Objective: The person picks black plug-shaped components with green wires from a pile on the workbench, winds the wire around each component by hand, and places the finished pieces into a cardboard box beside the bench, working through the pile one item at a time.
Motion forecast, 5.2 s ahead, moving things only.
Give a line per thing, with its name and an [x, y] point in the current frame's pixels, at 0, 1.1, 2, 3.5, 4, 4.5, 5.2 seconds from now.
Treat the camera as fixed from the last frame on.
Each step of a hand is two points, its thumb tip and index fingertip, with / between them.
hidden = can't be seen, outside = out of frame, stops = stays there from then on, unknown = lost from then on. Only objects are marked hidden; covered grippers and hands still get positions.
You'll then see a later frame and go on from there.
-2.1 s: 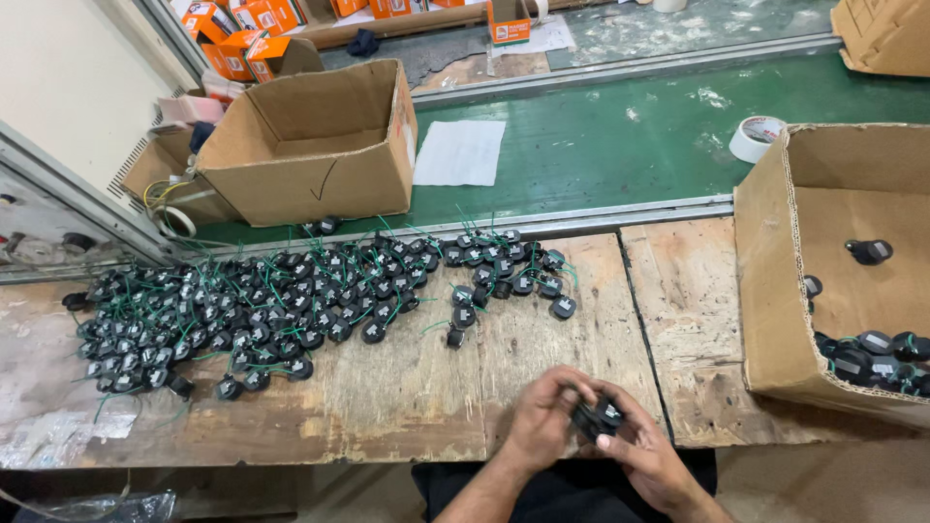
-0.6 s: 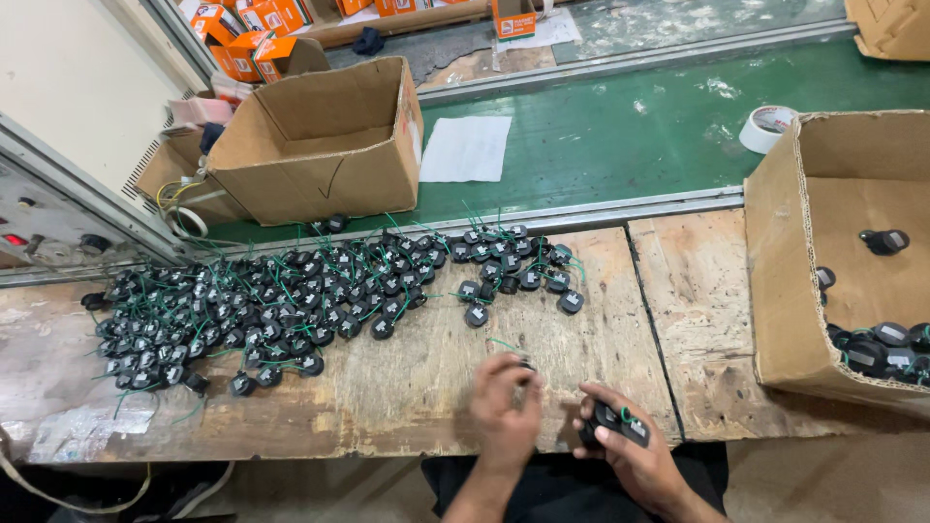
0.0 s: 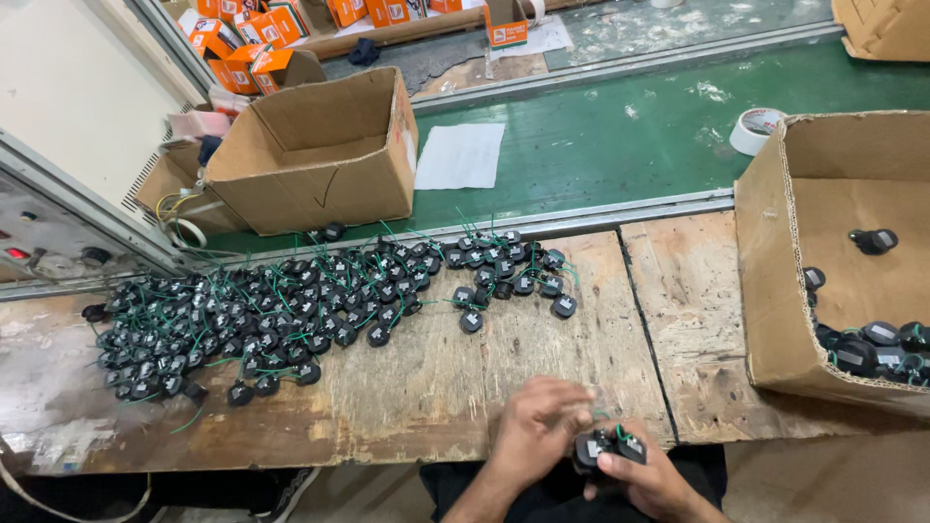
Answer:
pile of black components with green wires: [283, 311] [278, 316] [353, 307] [443, 313] stops
black component with green wire: hidden hidden hidden hidden [578, 433] [579, 446] [580, 465]
left hand: [586, 415]/[586, 396] [271, 318]/[225, 316] [446, 328]/[409, 300] [428, 329]/[427, 320] [564, 411]/[568, 405] [576, 425]/[562, 420] [455, 393]/[447, 391]
right hand: [602, 460]/[583, 448] [836, 356]/[852, 340] [529, 448]/[517, 425] [570, 443]/[565, 431] [564, 451]/[555, 399] [584, 462]/[576, 398] [574, 476]/[552, 435]

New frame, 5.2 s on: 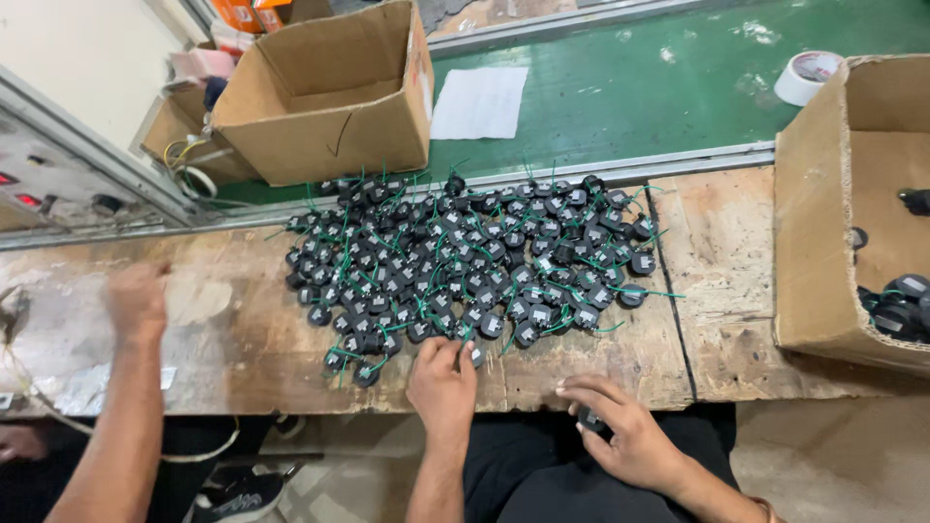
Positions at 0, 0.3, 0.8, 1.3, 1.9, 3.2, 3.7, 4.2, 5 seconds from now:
black component with green wire: [471, 356] [578, 412] [581, 425] [583, 430] [913, 324] hidden hidden hidden hidden
black component with green wire: [437, 345] [437, 345] [437, 345] [437, 345] [444, 355] [582, 414] [580, 425] [596, 417] hidden
black component with green wire: hidden hidden hidden hidden hidden [533, 356] [533, 356] [523, 360] [587, 422]
left hand: [470, 348]/[461, 346] [547, 385]/[556, 377] [576, 418]/[569, 411] [587, 421]/[559, 419] [456, 363]/[435, 363] [573, 398]/[577, 392] [557, 411]/[529, 401] [525, 395]/[521, 367] [562, 388]/[557, 373]
right hand: [585, 430]/[565, 390] [567, 437]/[562, 375] [561, 447]/[561, 419] [566, 445]/[570, 420] [853, 336]/[887, 302] [574, 436]/[564, 398] [568, 441]/[575, 411] [587, 432]/[569, 390] [576, 448]/[570, 417]

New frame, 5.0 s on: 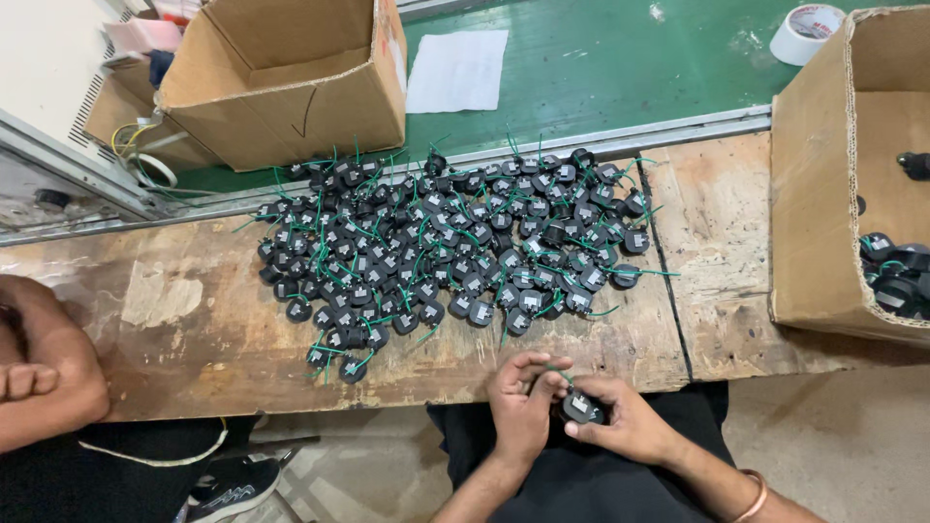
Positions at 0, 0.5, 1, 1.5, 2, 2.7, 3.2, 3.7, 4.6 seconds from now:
black component with green wire: [581, 407] [578, 410] [601, 398] hidden hidden hidden hidden hidden hidden
black component with green wire: [481, 314] [481, 314] [481, 312] [597, 403] [607, 394] [605, 405] [614, 418] [649, 381] [622, 393]
black component with green wire: [517, 321] [517, 321] [517, 321] [517, 321] [526, 333] [582, 396] [583, 415] [626, 365] [599, 376]
black component with green wire: hidden hidden hidden hidden hidden [538, 311] [538, 311] [539, 314] [569, 394]
left hand: [555, 370]/[549, 355] [583, 398]/[560, 390] [519, 323]/[517, 314] [568, 387]/[572, 381] [556, 327]/[537, 323] [576, 371]/[580, 366] [584, 401]/[554, 396] [525, 315]/[524, 305] [562, 370]/[565, 364]
right hand: [571, 428]/[563, 396] [572, 417]/[573, 385] [581, 409]/[567, 367] [570, 431]/[566, 396] [577, 414]/[592, 391] [568, 420]/[566, 372] [575, 435]/[572, 399] [619, 378]/[602, 343] [581, 407]/[573, 358]

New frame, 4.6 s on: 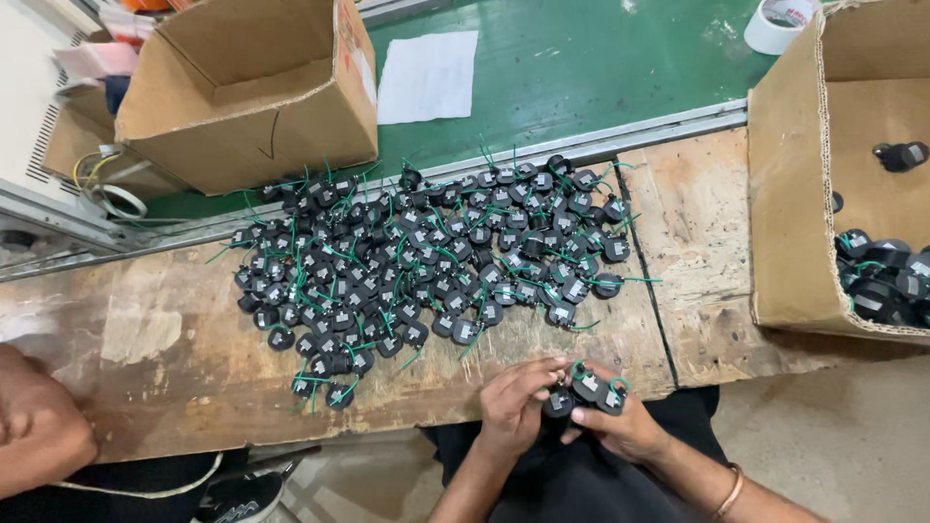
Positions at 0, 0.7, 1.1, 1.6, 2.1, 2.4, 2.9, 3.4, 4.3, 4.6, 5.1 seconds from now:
black component with green wire: [612, 398] [725, 421] hidden hidden hidden hidden hidden hidden hidden hidden hidden
black component with green wire: [587, 385] [691, 406] hidden hidden hidden hidden hidden hidden hidden hidden hidden
black component with green wire: [559, 402] [649, 402] hidden hidden hidden hidden hidden hidden hidden hidden hidden
black component with green wire: [465, 331] [465, 331] [472, 341] [563, 406] [581, 416] [601, 405] [633, 405] hidden hidden hidden hidden
black component with green wire: hidden hidden hidden [471, 340] [471, 340] [477, 330] [477, 333] [469, 336] [590, 410] [581, 422] hidden
left hand: [551, 379]/[554, 373] [525, 383]/[516, 375] [472, 328]/[458, 323] [558, 381]/[566, 377] [550, 380]/[529, 383] [491, 318]/[470, 304] [486, 320]/[479, 313] [473, 321]/[470, 316] [578, 398]/[578, 388] [581, 405]/[555, 405] [462, 330]/[443, 318]
right hand: [573, 412]/[563, 362] [665, 413]/[669, 383] [832, 285]/[851, 250] [558, 417]/[550, 379] [571, 420]/[569, 396] [583, 391]/[577, 369] [596, 409]/[588, 394] [669, 455]/[564, 415] [575, 419]/[575, 391] [568, 432]/[571, 402] [778, 297]/[788, 262]

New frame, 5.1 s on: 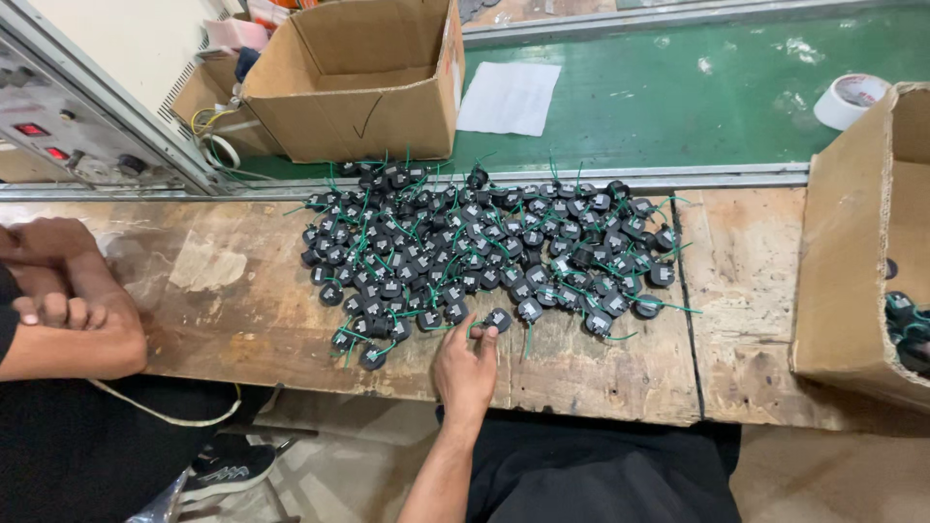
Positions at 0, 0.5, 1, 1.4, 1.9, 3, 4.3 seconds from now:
black component with green wire: [497, 321] [515, 337] [526, 380] [604, 419] [598, 451] hidden hidden
black component with green wire: hidden [469, 306] [469, 306] [469, 306] [469, 306] hidden [601, 416]
left hand: [492, 331]/[476, 318] [502, 324]/[498, 315] [517, 360]/[518, 350] [583, 417]/[594, 400] [608, 446]/[576, 422] [476, 332]/[492, 320] [485, 314]/[487, 294]
right hand: [817, 357]/[832, 322] outside [570, 449]/[571, 397] [580, 437]/[587, 401] [576, 466]/[583, 430] [597, 431]/[594, 380] [583, 430]/[575, 388]

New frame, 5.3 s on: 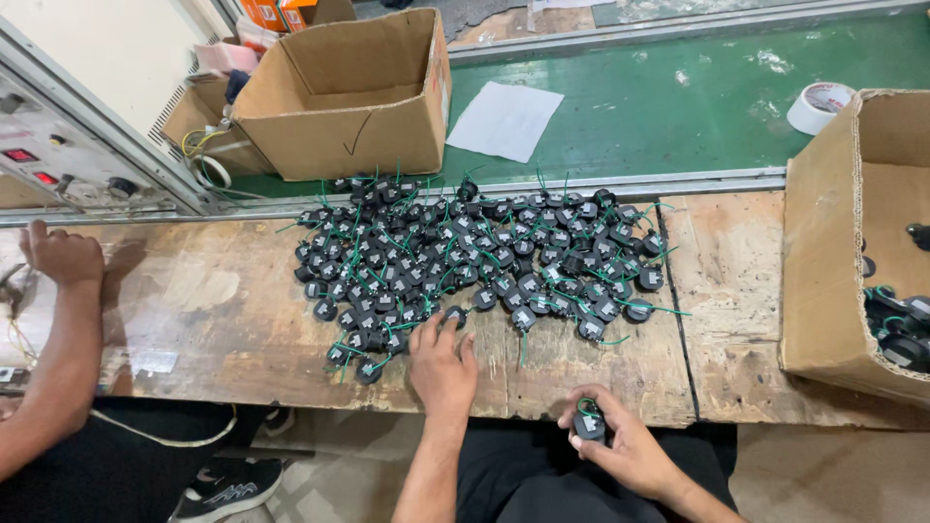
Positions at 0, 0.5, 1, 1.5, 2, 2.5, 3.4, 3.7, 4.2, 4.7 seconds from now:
black component with green wire: [453, 317] [486, 362] [600, 437] [596, 439] [618, 436] [636, 419] [619, 447] [623, 446] [617, 442] [900, 367]
black component with green wire: [523, 318] [523, 318] [523, 318] [523, 318] [524, 316] [516, 350] [590, 439] [590, 430] [585, 427] [892, 334]
left hand: [473, 339]/[460, 330] [508, 365]/[503, 356] [598, 424]/[606, 412] [602, 424]/[598, 397] [511, 338]/[530, 320] [513, 338]/[523, 337] [601, 427]/[573, 412] [606, 516]/[624, 493] [521, 375]/[495, 334] [508, 329]/[494, 312]
right hand: [575, 445]/[568, 406] [576, 425]/[565, 393] [581, 454]/[581, 427] [584, 454]/[591, 422] [584, 444]/[610, 427] [600, 422]/[600, 396] [581, 457]/[576, 420] [586, 460]/[580, 421] [578, 450]/[571, 418] [816, 356]/[849, 330]

